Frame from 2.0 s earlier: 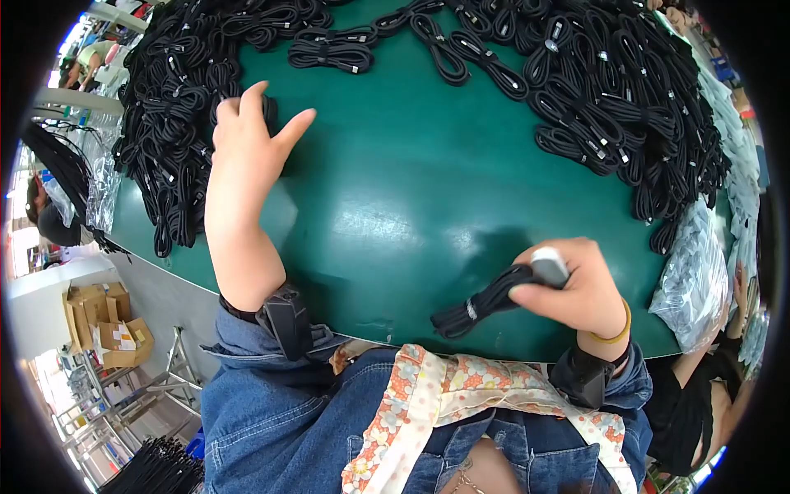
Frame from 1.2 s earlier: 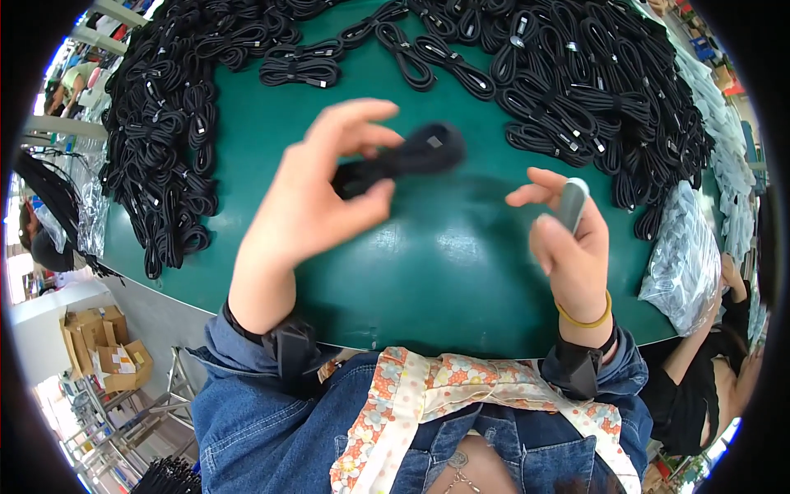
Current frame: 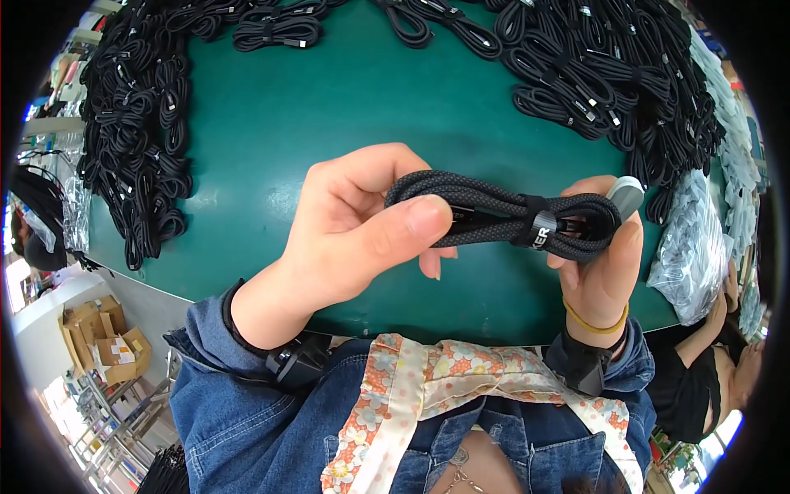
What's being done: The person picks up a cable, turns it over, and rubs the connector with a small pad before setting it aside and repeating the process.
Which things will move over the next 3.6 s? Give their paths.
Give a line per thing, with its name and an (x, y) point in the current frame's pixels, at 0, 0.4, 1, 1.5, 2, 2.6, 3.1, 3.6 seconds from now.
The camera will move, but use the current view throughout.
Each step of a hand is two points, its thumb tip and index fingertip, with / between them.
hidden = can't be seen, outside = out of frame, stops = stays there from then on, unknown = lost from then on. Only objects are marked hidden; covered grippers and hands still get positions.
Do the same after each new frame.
small grey and white pad: (625, 199) (602, 199) (642, 190) (627, 197) (604, 225) (616, 216) (612, 197) (517, 232)
coiled black cable: (504, 216) (479, 220) hidden hidden hidden hidden hidden hidden
coiled black cable: (276, 35) (276, 35) (268, 36) (386, 97) (457, 186) (472, 204) (479, 207) (462, 274)
left hand: (436, 212)/(442, 210) (399, 159)/(404, 152) (297, 72)/(282, 28) (347, 122)/(369, 79) (408, 216)/(429, 157) (436, 248)/(451, 148) (462, 267)/(445, 122) (322, 64)/(296, 23)
right hand: (638, 233)/(568, 195) (576, 228)/(543, 199) (671, 177)/(631, 123) (649, 180)/(607, 154) (557, 236)/(564, 158) (557, 236)/(574, 168) (595, 196)/(565, 197) (504, 266)/(500, 249)

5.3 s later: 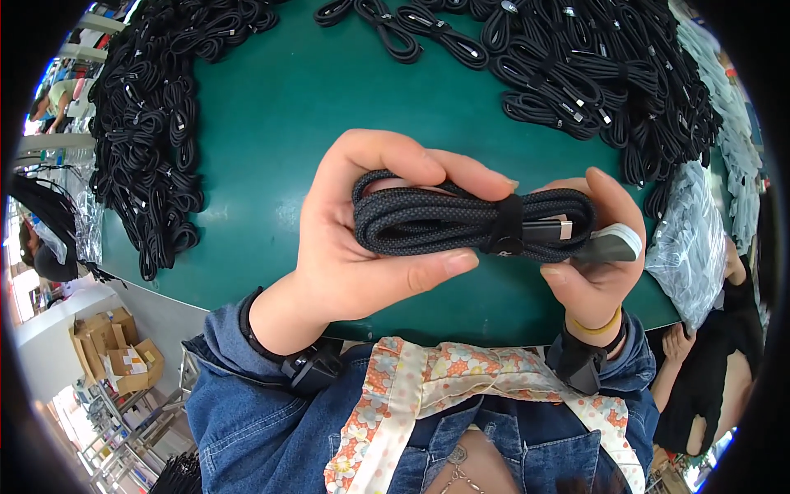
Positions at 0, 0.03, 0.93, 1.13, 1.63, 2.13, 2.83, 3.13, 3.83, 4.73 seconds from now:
small grey and white pad: (610, 246) (609, 246) (612, 173) (653, 177) (624, 177) (658, 147) (668, 243) (626, 302) (617, 306) (397, 212)
coiled black cable: (474, 222) (475, 223) (494, 195) hidden hidden hidden hidden hidden hidden hidden
heap of coiled black cables: (602, 68) (602, 68) (602, 68) (602, 68) (602, 68) (598, 32) (589, 35) stops
bunch of coiled black cables: hidden hidden hidden hidden hidden hidden outside outside outside (309, 150)
left hand: (468, 289)/(427, 147) (469, 291)/(426, 144) (271, 93)/(327, 97) (271, 96)/(324, 97) (424, 123)/(392, 72) (585, 100)/(565, 34) (481, 100)/(481, 42) outside outside (290, 187)/(296, 160)
right hand: (536, 273)/(576, 171) (535, 273)/(578, 171) (536, 215)/(527, 202) (657, 163)/(641, 129) (604, 154)/(606, 155) (652, 138)/(673, 124) (653, 233)/(678, 216) (624, 287)/(636, 262) (612, 289)/(617, 267) (407, 223)/(382, 183)

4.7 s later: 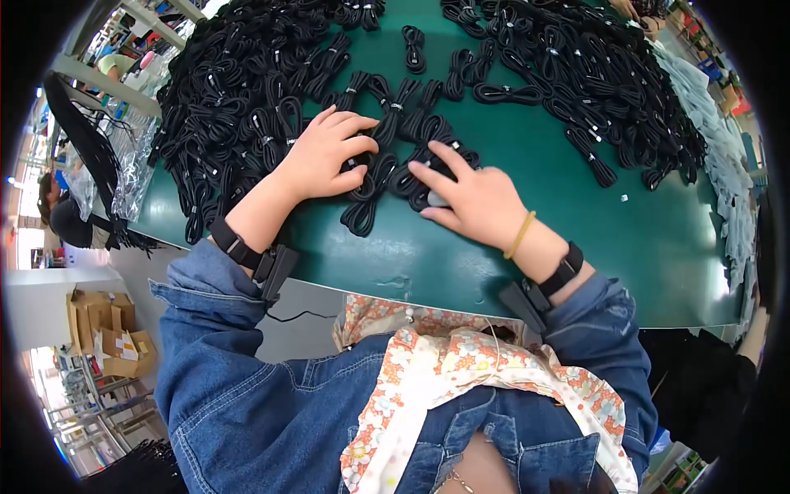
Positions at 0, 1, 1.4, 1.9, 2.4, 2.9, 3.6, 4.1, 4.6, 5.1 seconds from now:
small grey and white pad: (438, 198) (436, 94) (336, 164) (393, 206) (493, 188) (545, 206) (540, 196) (574, 202) (583, 216) (576, 215)
coiled black cable: hidden hidden hidden (404, 155) (446, 160) (491, 166) (498, 153) (521, 152) (503, 180) (498, 193)
bunch of coiled black cables: (383, 142) (347, 120) (300, 156) (292, 143) stops
left hand: (361, 168)/(370, 149) (340, 198)/(350, 170) (313, 235)/(298, 196) (304, 204)/(283, 171) (423, 142)/(407, 91) (484, 171)/(479, 126) (396, 104)/(382, 81) (463, 178)/(456, 141) (502, 210)/(497, 153) (506, 227)/(496, 163)
right hand: (444, 208)/(430, 174) (436, 97)/(435, 74) (330, 171)/(327, 142) (406, 200)/(394, 167) (472, 198)/(471, 167) (518, 195)/(528, 156) (519, 187)/(533, 153) (530, 184)/(553, 149) (533, 218)/(566, 155) (531, 213)/(564, 160)

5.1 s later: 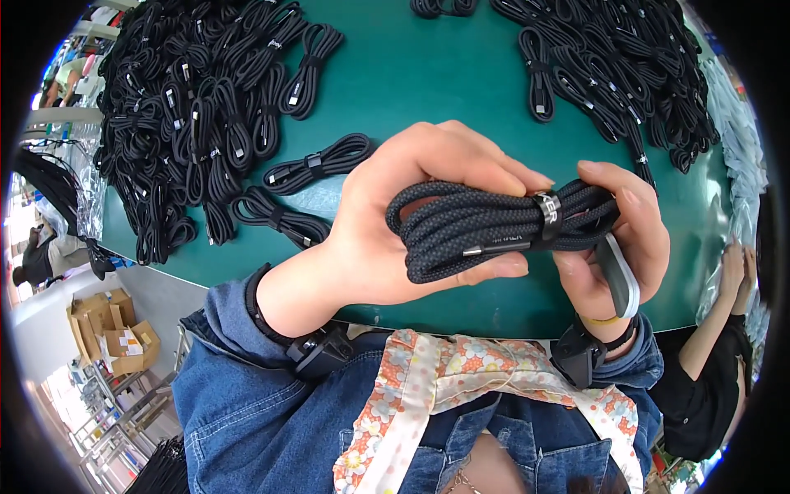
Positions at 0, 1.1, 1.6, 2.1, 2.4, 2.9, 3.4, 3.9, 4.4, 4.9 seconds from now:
small grey and white pad: (618, 274) (645, 202) (641, 194) (652, 203) (632, 200) (645, 259) (643, 257) (647, 228) (649, 186) (610, 208)
coiled black cable: (500, 227) (514, 184) (518, 196) (657, 64) hidden hidden hidden hidden hidden hidden
coiled black cable: (318, 163) (318, 163) (318, 163) (329, 153) (429, 143) (502, 184) (507, 194) (494, 203) hidden hidden
coiled black cable: (281, 216) (281, 216) (281, 216) (281, 216) (281, 216) (281, 216) (281, 216) (281, 216) (290, 247) (349, 267)
left hand: (509, 288)/(502, 186) (495, 179)/(503, 144) (498, 236)/(503, 128) (330, 164)/(330, 127) (425, 193)/(433, 119) (460, 261)/(478, 129) (464, 172)/(472, 175) (443, 192)/(429, 180) (322, 247)/(324, 207) (461, 241)/(477, 136)
right hand: (549, 245)/(618, 180) (641, 192)/(587, 167) (634, 192)/(587, 172) (670, 174)/(652, 123) (600, 191)/(598, 127) (578, 294)/(615, 179) (579, 285)/(599, 178) (593, 241)/(583, 177) (672, 136)/(643, 97) (610, 207)/(576, 121)

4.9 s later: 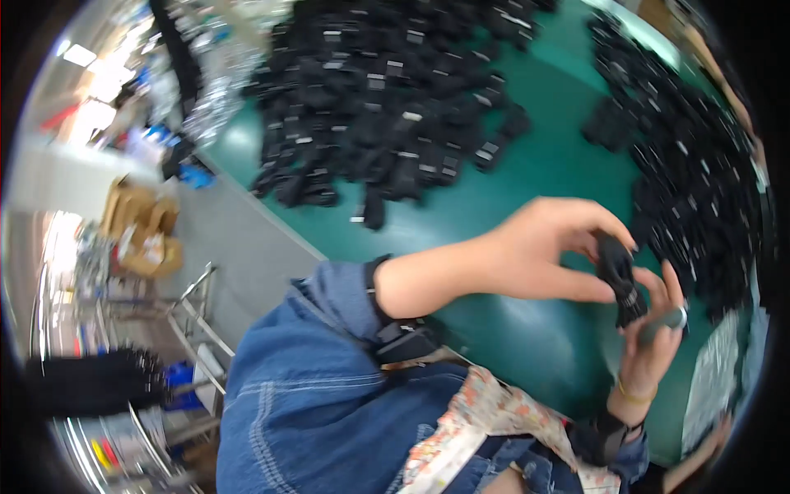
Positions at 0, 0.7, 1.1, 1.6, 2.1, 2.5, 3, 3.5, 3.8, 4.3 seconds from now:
small grey and white pad: (663, 324) (671, 347) (668, 350) (664, 343) (664, 344) (663, 358) (639, 327) (613, 327) (612, 334) (632, 334)
coiled black cable: (620, 278) (645, 279) (645, 274) (606, 279) (604, 280) (613, 275) (595, 285) (586, 293) (586, 300) (579, 296)
left hand: (595, 305)/(627, 252) (587, 339)/(623, 253) (611, 292)/(607, 233) (598, 257)/(600, 293) (589, 237)/(607, 296) (603, 269)/(623, 289) (606, 298)/(604, 317) (599, 312)/(585, 333) (599, 318)/(585, 339) (590, 318)/(584, 333)
right hand: (665, 320)/(663, 265) (620, 381)/(680, 292) (631, 377)/(675, 299) (655, 345)/(645, 326) (648, 350)/(642, 333) (652, 341)/(649, 324) (646, 335)/(641, 306) (609, 337)/(622, 308) (614, 341)/(636, 306) (638, 339)/(662, 295)

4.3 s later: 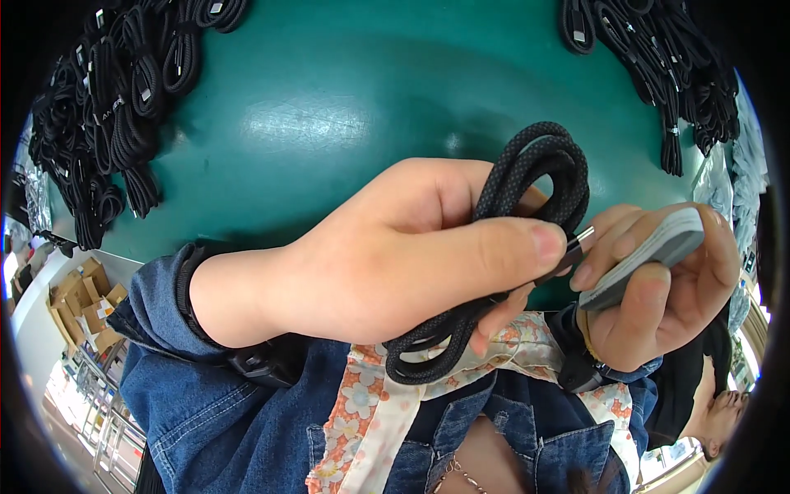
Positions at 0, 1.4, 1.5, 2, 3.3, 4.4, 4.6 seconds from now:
small grey and white pad: (644, 257) (700, 207) (703, 214) (710, 243) (714, 276) (709, 202) (701, 189)
coiled black cable: (222, 11) (665, 214) (673, 224) (661, 297) (686, 219) (632, 247) (624, 230)
left hand: (541, 248)/(535, 266) (504, 192)/(590, 80) (518, 220)/(609, 103) (527, 377)/(659, 213) (649, 291)/(593, 22) (644, 346)/(542, 181) (648, 300)/(533, 177)
right hand: (659, 274)/(701, 170) (684, 190)/(692, 117) (680, 204)/(691, 125) (691, 268)/(676, 142) (680, 326)/(698, 158) (730, 212)/(655, 227) (720, 190)/(653, 227)

